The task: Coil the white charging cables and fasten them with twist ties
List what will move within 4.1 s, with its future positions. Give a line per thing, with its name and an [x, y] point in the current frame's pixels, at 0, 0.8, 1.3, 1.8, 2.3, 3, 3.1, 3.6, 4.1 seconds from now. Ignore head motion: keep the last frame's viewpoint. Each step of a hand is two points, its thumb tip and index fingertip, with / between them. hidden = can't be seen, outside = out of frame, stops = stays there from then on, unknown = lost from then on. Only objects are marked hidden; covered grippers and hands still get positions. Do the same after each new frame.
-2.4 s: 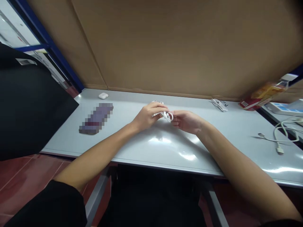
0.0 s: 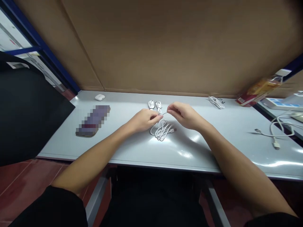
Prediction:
white charging cable: [162, 131] [162, 131] [189, 128] [191, 124] [196, 121] [202, 119] stops
white charging cable: [159, 107] [159, 107] [158, 106] [162, 115] [163, 115] [162, 116] [162, 115] [161, 113] [165, 112]
black twist tie: [165, 113] [191, 107] stops
left hand: [163, 116]/[151, 124] [163, 118]/[162, 120] [159, 119]/[161, 115] [164, 125]/[162, 126] [164, 126]/[162, 125] [166, 125]/[162, 116] [167, 121]/[159, 113] [164, 114]/[161, 107] [162, 117]/[168, 108]
right hand: [169, 110]/[170, 114] [170, 120]/[175, 118] [185, 125]/[179, 121] [188, 123]/[185, 115] [193, 119]/[187, 110] [167, 116]/[165, 119] [168, 114]/[166, 117] [166, 113]/[165, 116] [167, 117]/[171, 122]

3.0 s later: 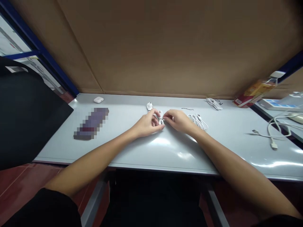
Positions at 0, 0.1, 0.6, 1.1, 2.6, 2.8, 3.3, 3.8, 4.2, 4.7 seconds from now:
white charging cable: [160, 118] [160, 117] [159, 115] [163, 115] [162, 117] [162, 119] [158, 119] [151, 109] [146, 107] [152, 112]
black twist tie: [161, 119] [161, 117] [161, 115] [166, 117] [164, 119] [164, 120] [167, 119] [164, 115] [162, 113] [189, 108]
left hand: [165, 127]/[160, 118] [165, 123]/[157, 115] [162, 116]/[160, 109] [160, 119]/[166, 110] [162, 120]/[164, 109] [164, 122]/[168, 115] [158, 117]/[163, 118] [162, 114]/[157, 110] [158, 108]/[153, 110] [155, 118]/[155, 115]
right hand: [165, 118]/[164, 121] [166, 116]/[164, 119] [164, 115]/[163, 118] [165, 119]/[169, 124] [165, 119]/[169, 125] [166, 120]/[169, 125] [166, 117]/[168, 122] [166, 113]/[167, 117] [166, 113]/[168, 117] [193, 109]/[193, 111]

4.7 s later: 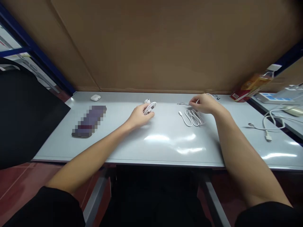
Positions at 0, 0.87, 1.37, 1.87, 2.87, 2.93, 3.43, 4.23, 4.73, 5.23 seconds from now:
white charging cable: [150, 108] [155, 114] [156, 115] [155, 115] [156, 114] [159, 113] [166, 117] [192, 120] [203, 118] [203, 118]
white charging cable: [147, 102] [147, 102] [147, 102] [147, 102] [147, 102] [147, 102] [147, 102] [148, 105] [159, 114] [158, 107]
black twist tie: hidden hidden hidden hidden hidden hidden hidden [150, 106] [158, 115] [156, 110]
left hand: [153, 114]/[154, 111] [156, 119]/[160, 116] [156, 120]/[161, 116] [156, 120]/[160, 118] [160, 120]/[157, 106] [162, 121]/[159, 106] [155, 116]/[157, 112] [152, 111]/[146, 113] [159, 118]/[152, 122] [160, 113]/[160, 111]
right hand: [191, 105]/[191, 106] [187, 107]/[188, 108] [190, 105]/[190, 107] [195, 106]/[196, 108] [185, 107]/[186, 108] [182, 105]/[184, 107] [164, 121]/[163, 117] [178, 110]/[182, 111] [163, 115]/[162, 118] [161, 110]/[159, 114]

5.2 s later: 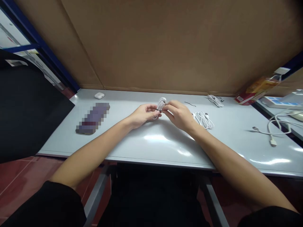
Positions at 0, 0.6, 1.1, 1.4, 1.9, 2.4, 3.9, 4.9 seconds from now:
white charging cable: [160, 107] [161, 104] [158, 102] [161, 105] [157, 117] [163, 129] stops
black twist tie: [159, 110] [162, 109] [161, 106] [158, 111] [160, 110] [162, 106] [162, 119] [179, 101]
left hand: [162, 113]/[162, 111] [161, 107]/[165, 104] [160, 106]/[162, 104] [161, 106]/[155, 108] [160, 112]/[154, 113] [162, 108]/[159, 110] [159, 121]/[156, 123] [160, 117]/[159, 118]
right hand: [164, 110]/[161, 114] [164, 109]/[166, 112] [161, 108]/[164, 114] [159, 112]/[160, 116] [166, 112]/[166, 115] [168, 108]/[168, 113] [167, 118]/[166, 122] [184, 104]/[179, 105]

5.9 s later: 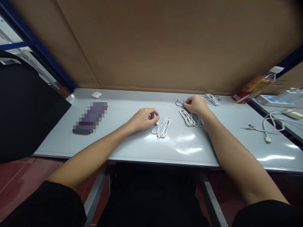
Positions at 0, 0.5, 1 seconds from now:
white charging cable: [162, 127] [164, 129] [175, 118]
left hand: [158, 118]/[158, 119] [163, 123]/[162, 121] [155, 111]/[154, 115]
right hand: [185, 106]/[185, 107] [179, 105]/[181, 107] [173, 119]/[171, 115]

